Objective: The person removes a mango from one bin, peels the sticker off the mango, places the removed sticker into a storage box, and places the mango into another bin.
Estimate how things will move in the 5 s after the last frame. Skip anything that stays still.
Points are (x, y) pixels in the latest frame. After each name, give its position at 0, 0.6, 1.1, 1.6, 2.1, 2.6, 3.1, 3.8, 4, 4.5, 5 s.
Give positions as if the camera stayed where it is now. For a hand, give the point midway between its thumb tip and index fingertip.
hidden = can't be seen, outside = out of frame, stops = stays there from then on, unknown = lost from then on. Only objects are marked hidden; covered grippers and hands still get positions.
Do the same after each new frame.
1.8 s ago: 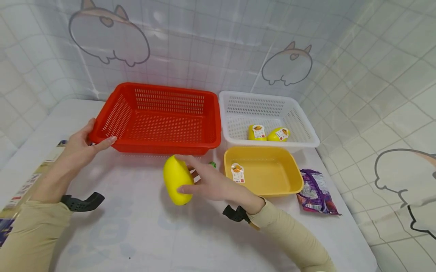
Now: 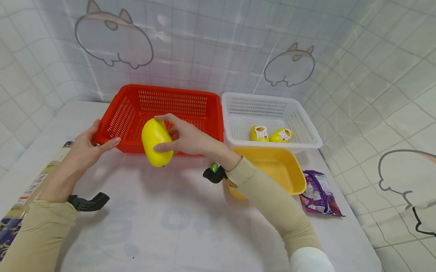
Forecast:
yellow mango: (157, 143) (155, 131) (153, 123) (152, 118) (155, 109) (164, 116) (165, 120) (163, 126) (163, 127) (158, 128) (151, 129)
right hand: (146, 134) (144, 123) (142, 114) (142, 108) (147, 100) (156, 107) (157, 112) (156, 119) (154, 120) (151, 122) (145, 122)

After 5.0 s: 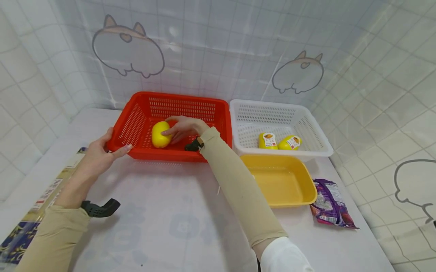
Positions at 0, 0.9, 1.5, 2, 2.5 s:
right hand: (155, 128) (155, 129) (157, 127) (162, 118) unknown

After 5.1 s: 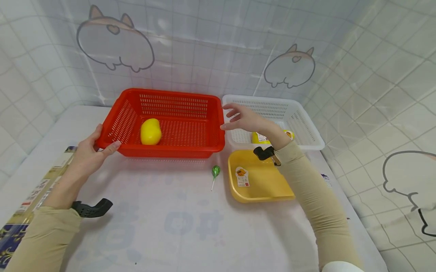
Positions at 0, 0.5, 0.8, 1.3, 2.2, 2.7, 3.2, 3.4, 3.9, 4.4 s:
right hand: (216, 118) (228, 119) (236, 119) (245, 119) (256, 126) (254, 132) (253, 135) stops

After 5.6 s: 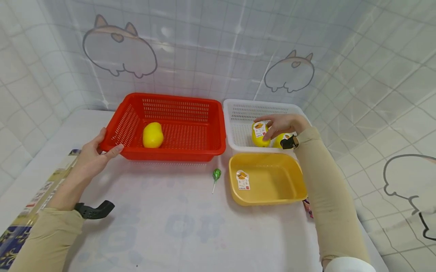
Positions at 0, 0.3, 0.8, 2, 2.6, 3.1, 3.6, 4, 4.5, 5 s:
yellow mango: (260, 134) (260, 133) (260, 133) (259, 130) (255, 133) (250, 140) (243, 151) (236, 159) (223, 169) (218, 174)
white fruit sticker: (260, 129) (259, 127) (260, 127) (260, 124) (257, 128) (254, 137) (248, 147) (240, 155) (226, 165) (221, 170)
right hand: (253, 131) (252, 130) (253, 129) (254, 125) (250, 129) (245, 137) (239, 148) (231, 157) (217, 167) (211, 173)

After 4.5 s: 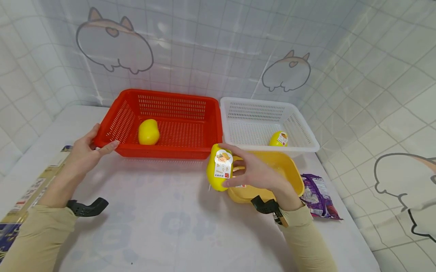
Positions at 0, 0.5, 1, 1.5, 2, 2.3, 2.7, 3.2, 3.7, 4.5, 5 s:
yellow mango: (219, 168) (214, 172) (199, 187) (193, 194) (193, 195) (192, 193) (192, 194) stops
white fruit sticker: (223, 164) (218, 169) (200, 184) (193, 192) (193, 192) (192, 190) (191, 189) (189, 189) (189, 187) (191, 189) (192, 190)
left hand: (99, 131) (98, 131) (98, 131) (97, 130) (99, 125) (111, 125) (138, 144) (170, 186) (181, 194) (183, 194) (185, 195)
right hand: (213, 166) (207, 171) (191, 184) (184, 193) (184, 193) (185, 192) (185, 191) (182, 191) (183, 192) (185, 189) (190, 181)

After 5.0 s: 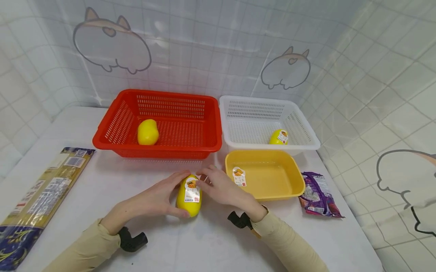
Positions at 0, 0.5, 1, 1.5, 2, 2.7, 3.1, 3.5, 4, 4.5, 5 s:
white fruit sticker: (192, 190) (192, 189) (193, 189) (194, 189) (193, 189) (198, 185) (197, 184) (198, 180) (198, 177) (198, 175) (199, 172)
right hand: (189, 181) (189, 182) (190, 182) (190, 183) (189, 182) (193, 177) (194, 177) (195, 174) stops

